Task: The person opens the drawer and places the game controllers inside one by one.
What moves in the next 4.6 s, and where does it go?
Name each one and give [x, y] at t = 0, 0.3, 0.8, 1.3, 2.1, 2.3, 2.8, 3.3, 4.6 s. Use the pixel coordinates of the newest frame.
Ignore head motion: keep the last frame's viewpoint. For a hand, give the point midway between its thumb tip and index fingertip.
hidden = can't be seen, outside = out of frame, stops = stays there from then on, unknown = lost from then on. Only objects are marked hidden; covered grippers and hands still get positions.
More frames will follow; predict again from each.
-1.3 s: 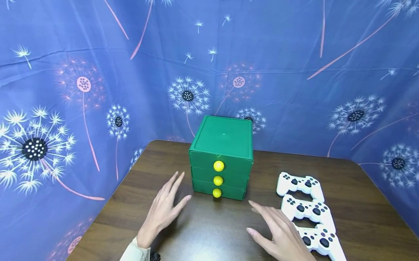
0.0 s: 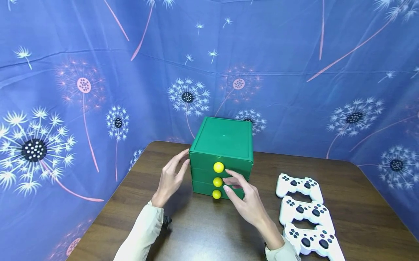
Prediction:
green drawer with yellow knob: [220, 163] [220, 163] [220, 163] [220, 163] [220, 164] [220, 165] [219, 168] [218, 171] [217, 180]
right hand: [230, 180] [226, 177] [222, 173] [219, 169] [218, 171] [218, 172] [217, 176] [217, 181] [214, 194]

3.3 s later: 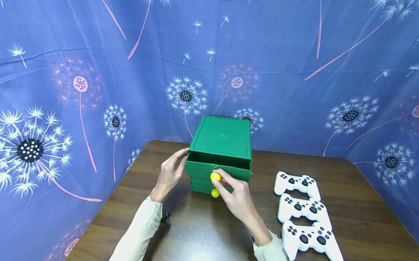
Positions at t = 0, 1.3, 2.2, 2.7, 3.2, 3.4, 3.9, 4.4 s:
green drawer with yellow knob: [217, 170] [216, 178] [215, 184] [215, 187] [214, 190] stops
right hand: [216, 179] [214, 193] [213, 201] [213, 207] [212, 212] [211, 212] [213, 213] [221, 227]

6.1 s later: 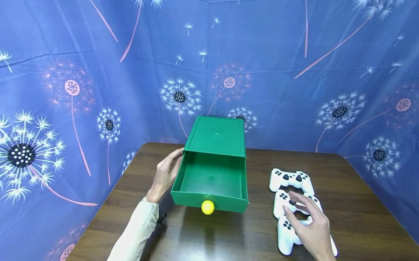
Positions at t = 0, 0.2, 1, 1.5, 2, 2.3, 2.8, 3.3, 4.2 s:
right hand: [293, 201] [301, 197] [319, 188] [321, 186] [321, 184] [320, 183] [315, 184] stops

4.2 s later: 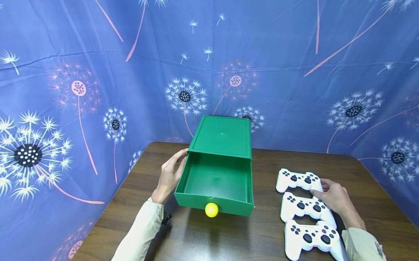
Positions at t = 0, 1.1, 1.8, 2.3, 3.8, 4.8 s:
white game controller: [300, 180] [306, 174] [302, 168] [292, 169] [241, 170] [221, 172]
right hand: [325, 188] [333, 183] [330, 177] [322, 178] [272, 178] [250, 177]

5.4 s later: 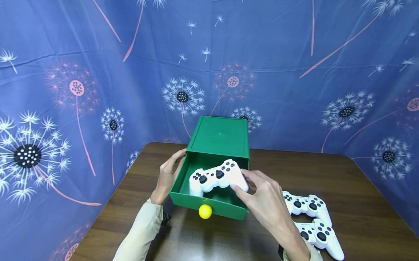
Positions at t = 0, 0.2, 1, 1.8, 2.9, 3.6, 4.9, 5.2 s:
green drawer with yellow knob: [209, 196] [209, 196] [209, 196] [209, 196] [213, 195] [215, 188] [215, 179] [215, 177]
white game controller: [215, 176] [215, 177] [219, 160] stops
right hand: [241, 180] [240, 181] [243, 195] [208, 222] [209, 208] [212, 202] [213, 190] [213, 189]

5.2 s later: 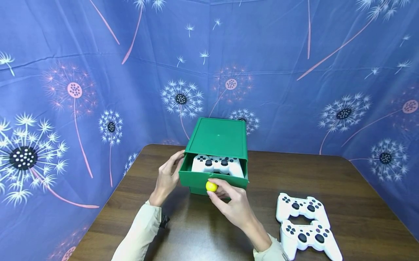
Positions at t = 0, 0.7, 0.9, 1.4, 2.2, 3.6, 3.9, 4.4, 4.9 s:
green drawer with yellow knob: [213, 178] [214, 175] [213, 173] [215, 170] [216, 165] stops
right hand: [212, 190] [212, 186] [213, 184] [214, 179] [215, 174] [216, 170] [218, 171] [219, 182] [214, 184]

